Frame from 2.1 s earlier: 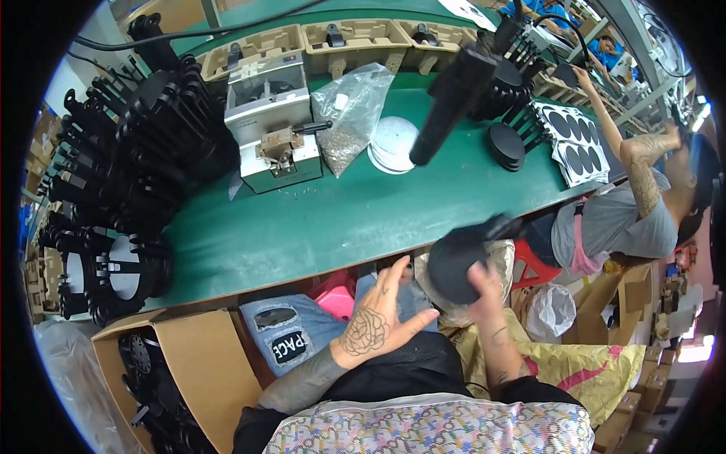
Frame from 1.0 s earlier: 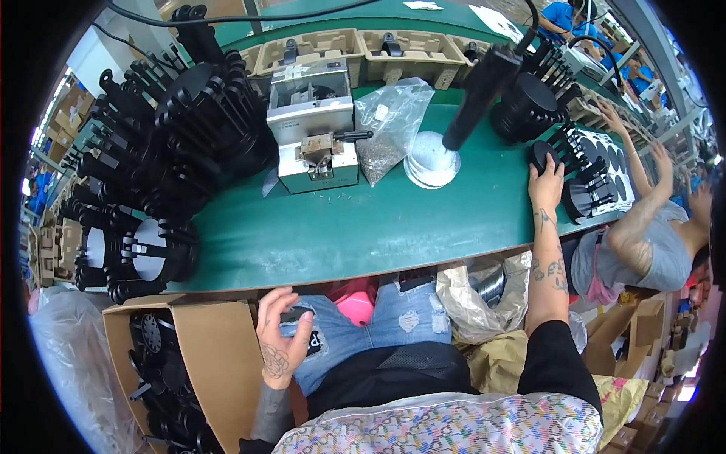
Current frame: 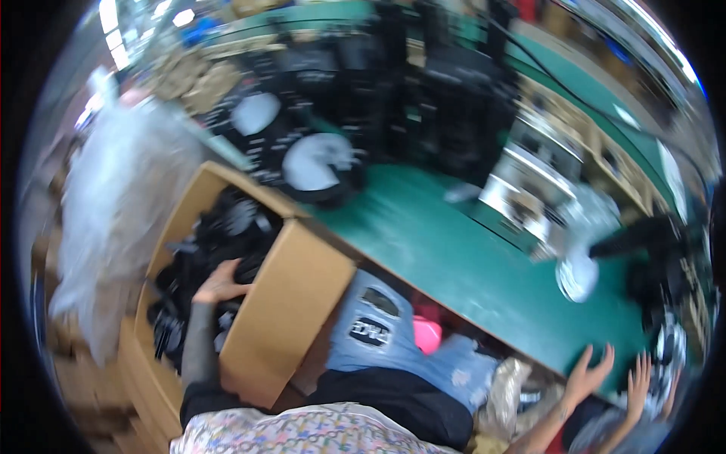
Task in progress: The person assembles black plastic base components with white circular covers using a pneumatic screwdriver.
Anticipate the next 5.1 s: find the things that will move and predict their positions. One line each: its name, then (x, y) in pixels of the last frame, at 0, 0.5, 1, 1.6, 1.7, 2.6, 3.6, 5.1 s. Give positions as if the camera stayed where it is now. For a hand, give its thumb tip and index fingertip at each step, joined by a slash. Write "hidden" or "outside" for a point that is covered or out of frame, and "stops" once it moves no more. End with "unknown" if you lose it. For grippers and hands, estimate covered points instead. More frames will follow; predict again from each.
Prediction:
black round plastic base with arm: hidden hidden hidden hidden hidden hidden (186, 233) (501, 332)
black round plastic base with arm: hidden hidden hidden hidden hidden hidden (211, 253) (439, 358)
black round plastic base with arm: hidden hidden hidden hidden hidden hidden (132, 240) (393, 258)
black round plastic base with arm: hidden hidden hidden hidden hidden hidden (207, 287) (404, 373)
left hand: (255, 291)/(240, 258) (262, 295)/(252, 263) (256, 290)/(253, 272) (245, 262)/(227, 235) (247, 254)/(230, 230) (229, 259)/(217, 234) (187, 255)/(181, 233) (430, 336)/(441, 309)
right hand: (593, 351)/(610, 347) (573, 325)/(584, 317) (569, 327)/(579, 321) (557, 323)/(569, 317) (558, 324)/(570, 318) (557, 323)/(569, 318) (536, 322)/(541, 319) (478, 360)/(514, 340)

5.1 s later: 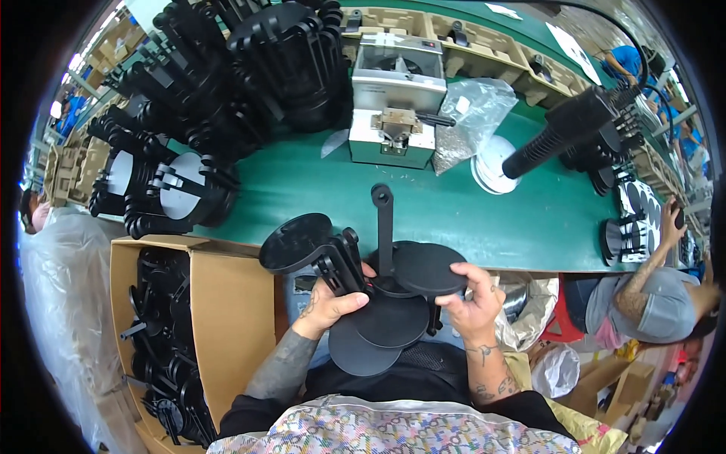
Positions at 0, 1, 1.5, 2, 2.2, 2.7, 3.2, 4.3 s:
black round plastic base with arm: (429, 268) (470, 242) (475, 246) stops
black round plastic base with arm: (394, 270) (376, 289) (418, 236) stops
black round plastic base with arm: (390, 317) (368, 346) (358, 326) (375, 313) (393, 288) (507, 254) (539, 248) (502, 244)
black round plastic base with arm: (295, 242) (266, 284) (258, 270) (271, 254) (294, 234) (339, 214) (379, 243) (327, 230)
black round plastic base with arm: (364, 346) (339, 369) (334, 356) (351, 351) (355, 325) (322, 326) (358, 316) (371, 347)
black round plastic base with arm: hidden hidden hidden hidden hidden hidden (359, 324) (371, 356)
left hand: (368, 300)/(369, 268) (345, 336)/(343, 307) (335, 317)/(335, 278) (349, 310)/(347, 265) (347, 289)/(342, 256) (320, 288)/(317, 230) (351, 269)/(343, 221) (337, 299)/(349, 300)
right hand: (427, 303)/(456, 266) (462, 236)/(476, 208) (403, 276)/(427, 233) (378, 308)/(385, 277) (400, 285)/(407, 255) (516, 266)/(544, 232) (554, 275)/(548, 260) (391, 360)/(394, 312)

